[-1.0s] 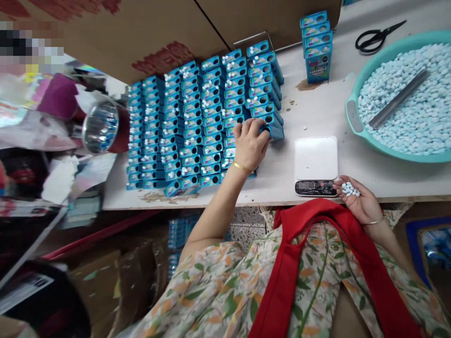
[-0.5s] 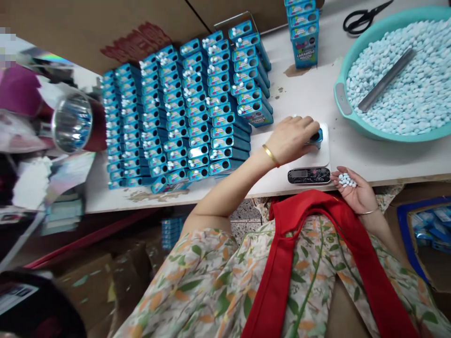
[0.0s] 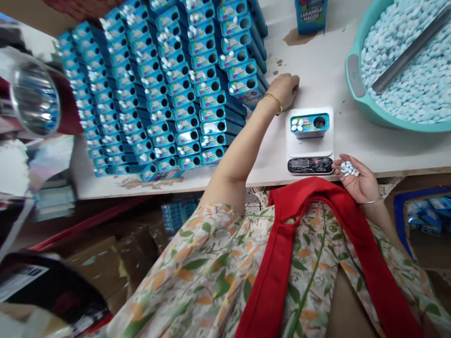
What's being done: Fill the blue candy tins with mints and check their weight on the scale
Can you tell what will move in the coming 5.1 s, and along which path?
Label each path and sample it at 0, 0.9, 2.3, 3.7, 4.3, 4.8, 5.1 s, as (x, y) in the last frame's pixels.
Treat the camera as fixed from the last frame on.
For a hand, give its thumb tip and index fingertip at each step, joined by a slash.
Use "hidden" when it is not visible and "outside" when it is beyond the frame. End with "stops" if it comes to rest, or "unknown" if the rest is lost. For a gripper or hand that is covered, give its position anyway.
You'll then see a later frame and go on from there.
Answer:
handful of pale blue mints: (349, 169) (338, 173) (340, 164) hidden (348, 181) (354, 167) (360, 165)
left hand: (298, 92)/(298, 92) (310, 125)/(314, 120) (331, 169)/(331, 165) (349, 187)/(350, 186) (341, 176)/(341, 172) (311, 118)/(314, 107) (315, 144)/(314, 108)
right hand: (348, 157)/(342, 157) (337, 159)/(328, 160) (338, 150)/(330, 144) unknown

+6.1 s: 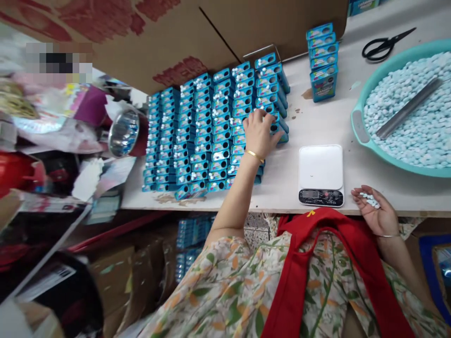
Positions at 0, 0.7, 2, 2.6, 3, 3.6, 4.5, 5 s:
blue candy tin: (278, 131) (330, 165) (322, 164) (322, 164) (322, 164) (321, 161) (321, 160) (326, 169)
handful of pale blue mints: (370, 200) (368, 208) (355, 213) (326, 188) (322, 186) (350, 194) (354, 194) (348, 189)
left hand: (286, 127)/(278, 120) (330, 165)/(332, 161) (341, 208)/(346, 196) (314, 171)/(313, 166) (317, 184)/(317, 175) (326, 175)/(322, 148) (315, 175)/(314, 148) (323, 178)/(327, 164)
right hand: (373, 191)/(364, 188) (369, 198)/(362, 194) (353, 200)/(348, 196) (325, 176)/(318, 175) (320, 174)/(315, 172) (352, 180)/(349, 177) (357, 182)/(351, 178) (350, 177)/(350, 174)

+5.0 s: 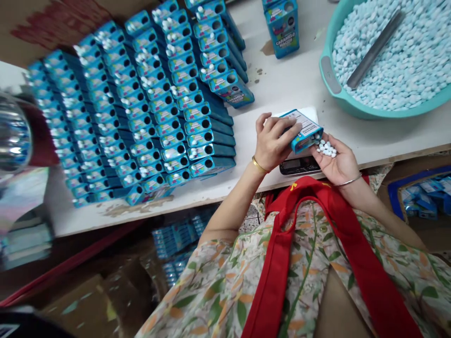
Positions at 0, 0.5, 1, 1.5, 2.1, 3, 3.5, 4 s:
blue candy tin: (302, 131) (297, 132) (292, 86) (287, 43) stops
blue candy tin: (231, 88) (231, 88) (231, 88) (224, 71) (290, 116) (294, 124) (294, 124) (304, 123)
handful of pale blue mints: (326, 148) (323, 150) (340, 151) (334, 153) (339, 159) (346, 172) (336, 165) (327, 146)
right hand: (326, 136)/(326, 132) (322, 136)/(321, 131) (339, 141)/(335, 138) (332, 143)/(328, 140) (338, 150)/(332, 147) (344, 158)/(336, 152) (336, 153)/(331, 149) (331, 132)/(326, 129)

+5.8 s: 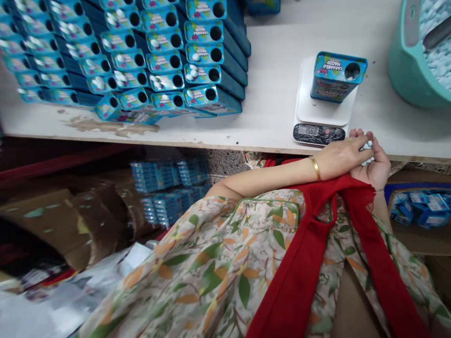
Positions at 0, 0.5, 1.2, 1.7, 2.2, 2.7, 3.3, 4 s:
blue candy tin: (338, 75) (338, 75) (338, 75) (340, 90) (340, 94) (336, 78) stops
handful of pale blue mints: (367, 152) (365, 153) (359, 132) (360, 124) (360, 125) (369, 138) (377, 142) (351, 145)
left hand: (364, 155)/(369, 153) (361, 150)/(365, 148) (335, 101)/(328, 35) (331, 112)/(338, 97) (332, 108)/(333, 85) (322, 102)/(321, 55) (273, 62)/(276, 50) (347, 134)/(351, 133)
right hand: (372, 140)/(371, 135) (369, 139)/(368, 133) (369, 117)/(366, 111) (369, 107)/(372, 101) (368, 112)/(372, 103) (379, 124)/(378, 118) (391, 130)/(393, 122) (360, 129)/(359, 121)

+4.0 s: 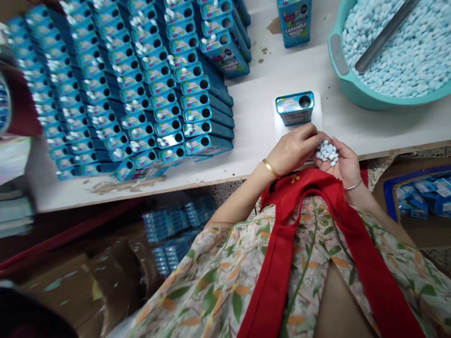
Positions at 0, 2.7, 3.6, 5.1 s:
blue candy tin: (295, 108) (295, 108) (295, 108) (298, 52)
handful of pale blue mints: (327, 152) (358, 152) (342, 171) (342, 156)
right hand: (330, 137)/(326, 132) (366, 139)/(360, 133) (338, 152)/(337, 154) (343, 144)/(338, 143)

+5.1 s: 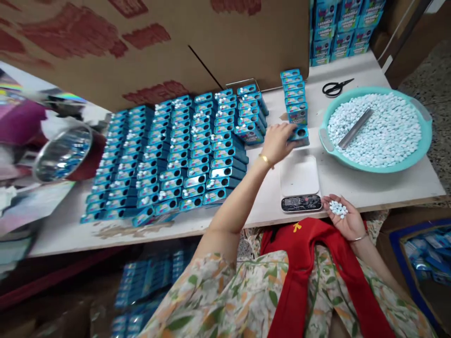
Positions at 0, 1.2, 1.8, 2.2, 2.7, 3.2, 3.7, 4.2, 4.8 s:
blue candy tin: (298, 136) (297, 122) stops
blue candy tin: (249, 133) (300, 164) (297, 170) (297, 170) (297, 170) (304, 174) (302, 176) (296, 171) (296, 171)
handful of pale blue mints: (338, 208) (339, 211) (344, 215) (346, 215) (327, 197) (324, 191) (324, 188) (332, 197) (334, 197)
left hand: (299, 142)/(299, 132) (299, 163)/(300, 161) (337, 212)/(341, 207) (341, 208)/(344, 206) (302, 178)/(286, 155) (305, 185)/(308, 178) (300, 180)/(297, 170) (301, 186)/(288, 168) (339, 210)/(342, 208)
right hand: (338, 197)/(333, 196) (339, 199)/(330, 197) (344, 199)/(335, 195) (343, 200)/(338, 193) (329, 185)/(324, 182) (322, 176)/(321, 174) (326, 178)/(324, 173) (333, 187)/(329, 182) (339, 193)/(333, 190)

